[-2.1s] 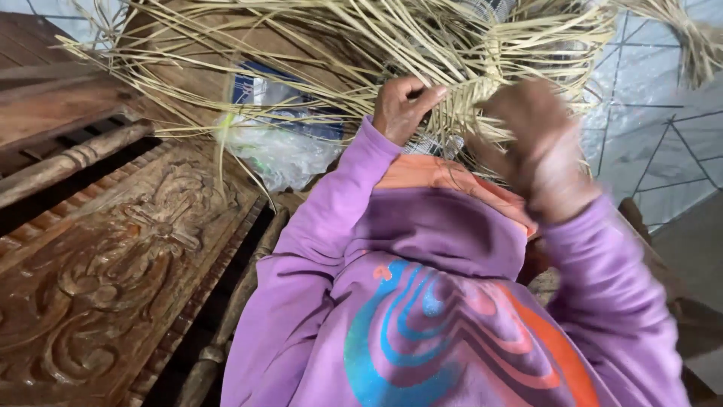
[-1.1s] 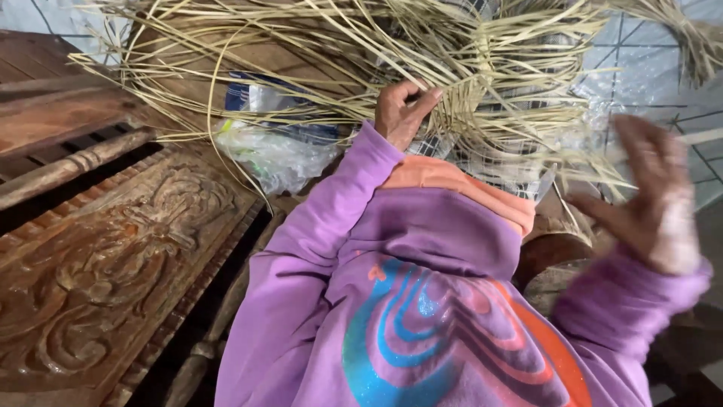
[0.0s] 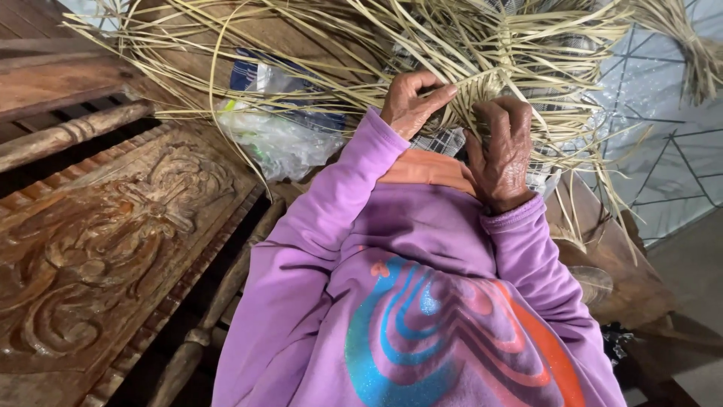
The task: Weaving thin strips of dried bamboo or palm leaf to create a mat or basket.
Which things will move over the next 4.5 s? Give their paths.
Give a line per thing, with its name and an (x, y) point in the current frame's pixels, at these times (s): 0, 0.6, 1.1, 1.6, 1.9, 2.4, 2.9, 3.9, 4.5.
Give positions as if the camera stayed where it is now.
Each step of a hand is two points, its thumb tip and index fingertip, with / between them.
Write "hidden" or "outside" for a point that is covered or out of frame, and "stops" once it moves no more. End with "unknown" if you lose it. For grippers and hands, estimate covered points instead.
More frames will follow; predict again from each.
partly woven palm-leaf mat with loose strips: (486, 83) (487, 85) (487, 84) (472, 72) (478, 75) (462, 67) (460, 70) (470, 80) (461, 69)
left hand: (459, 90)/(451, 99) (455, 98)/(451, 98) (455, 95)/(452, 97) (450, 98)/(454, 94) (459, 96)/(460, 95) (460, 88)/(462, 78) (451, 74)/(433, 92) (444, 90)/(442, 93) (447, 84)/(434, 97)
right hand: (471, 124)/(482, 104) (473, 128)/(483, 104) (469, 147)/(481, 112) (438, 74)/(447, 74) (433, 65)/(445, 74) (403, 67)/(422, 78) (422, 94)/(438, 79) (454, 140)/(458, 121) (428, 93)/(432, 94)

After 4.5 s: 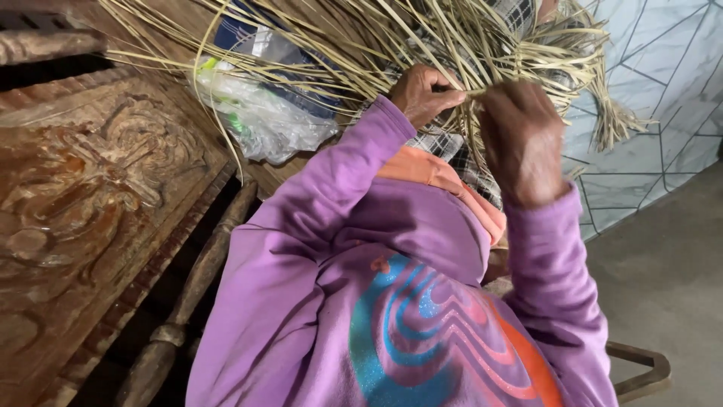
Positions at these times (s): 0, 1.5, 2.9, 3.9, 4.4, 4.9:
left hand: (468, 95)/(452, 105) (467, 100)/(460, 105) (464, 97)/(460, 103) (470, 96)/(463, 104) (460, 94)/(463, 99) (464, 83)/(460, 92)
right hand: (476, 100)/(477, 102) (428, 162)/(444, 168) (477, 124)/(472, 125) (479, 111)/(479, 130) (468, 72)/(470, 91) (439, 95)/(433, 77)

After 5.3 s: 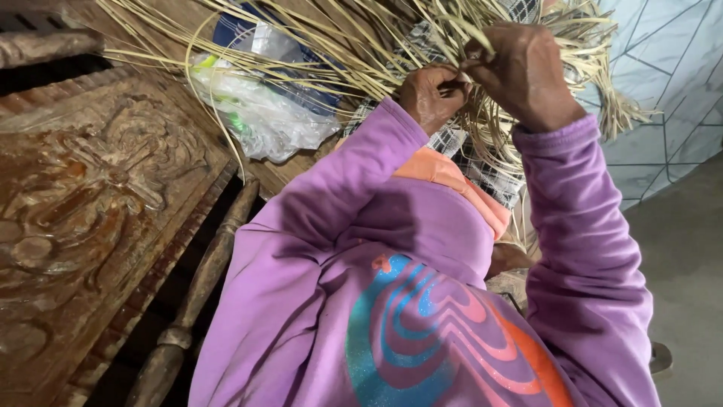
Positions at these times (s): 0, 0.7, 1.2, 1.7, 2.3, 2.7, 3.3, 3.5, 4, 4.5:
partly woven palm-leaf mat with loose strips: (495, 79) (511, 88) (512, 87) (507, 91) (503, 93) (507, 92) (504, 92) (508, 87) (498, 83) (497, 79)
right hand: (469, 45)/(475, 57) (453, 164)/(447, 152) (507, 200)/(520, 173) (480, 118)/(482, 122) (473, 119)/(485, 116) (488, 122)/(485, 123) (487, 117)/(486, 122) (485, 80)/(491, 91) (513, 85)/(528, 60) (484, 68)/(488, 80)

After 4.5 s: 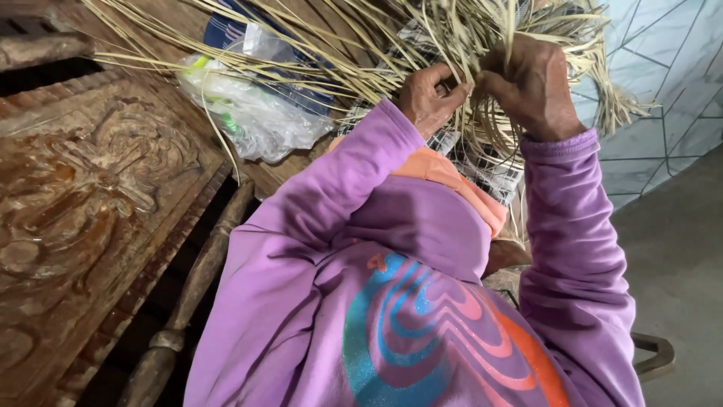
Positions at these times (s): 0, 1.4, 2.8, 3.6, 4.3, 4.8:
partly woven palm-leaf mat with loose strips: (493, 77) (495, 81) (499, 83) (500, 85) stops
right hand: (480, 66)/(484, 78) (483, 59)/(481, 71) (470, 74)/(480, 77) (478, 80)/(491, 85) (474, 195)/(481, 177) (480, 124)/(480, 133)

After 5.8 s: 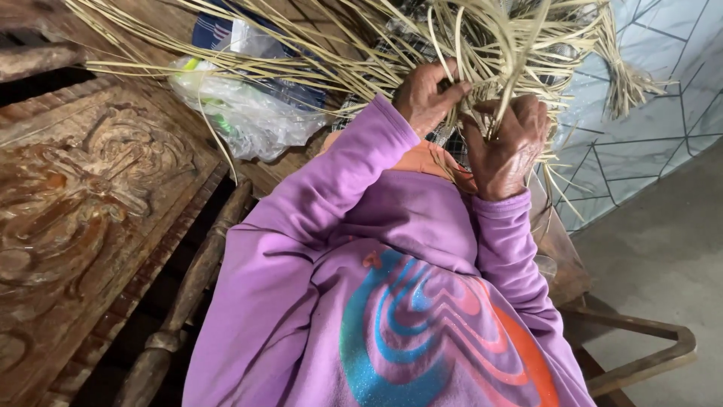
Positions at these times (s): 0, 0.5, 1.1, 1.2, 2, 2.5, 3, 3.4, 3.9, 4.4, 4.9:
left hand: (466, 85)/(457, 73) (474, 85)/(468, 78) (469, 86)/(467, 71) (468, 86)/(463, 73) (458, 85)/(460, 78) (464, 84)/(456, 79) (457, 88)/(451, 74) (465, 85)/(445, 63) (464, 84)/(446, 62) (467, 85)/(468, 81) (471, 92)/(452, 96)
right hand: (465, 109)/(480, 110) (481, 105)/(479, 115) (472, 107)/(470, 119) (470, 111)/(472, 120) (465, 69)/(468, 68) (478, 68)/(484, 61) (476, 72)/(497, 75) (497, 58)/(509, 70) (484, 63)/(496, 77) (470, 69)/(476, 64) (465, 63)/(475, 66)

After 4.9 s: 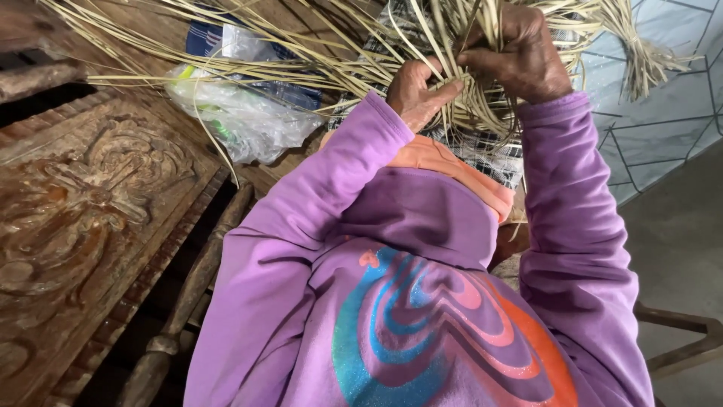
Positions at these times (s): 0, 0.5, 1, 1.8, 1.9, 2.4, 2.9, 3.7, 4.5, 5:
left hand: (462, 82)/(443, 88) (462, 84)/(450, 93) (468, 80)/(469, 76) (467, 74)/(457, 64) (466, 74)/(455, 60) (464, 77)/(442, 58) (466, 82)/(467, 74) (464, 79)/(453, 77) (462, 86)/(437, 89) (469, 86)/(447, 92)
right hand: (450, 53)/(460, 56) (468, 59)/(479, 51) (476, 147)/(479, 146) (469, 95)/(480, 100) (466, 100)/(474, 101) (469, 101)/(469, 104) (471, 42)/(475, 55) (471, 44)/(481, 52) (461, 74)/(469, 59) (459, 69)/(464, 60)

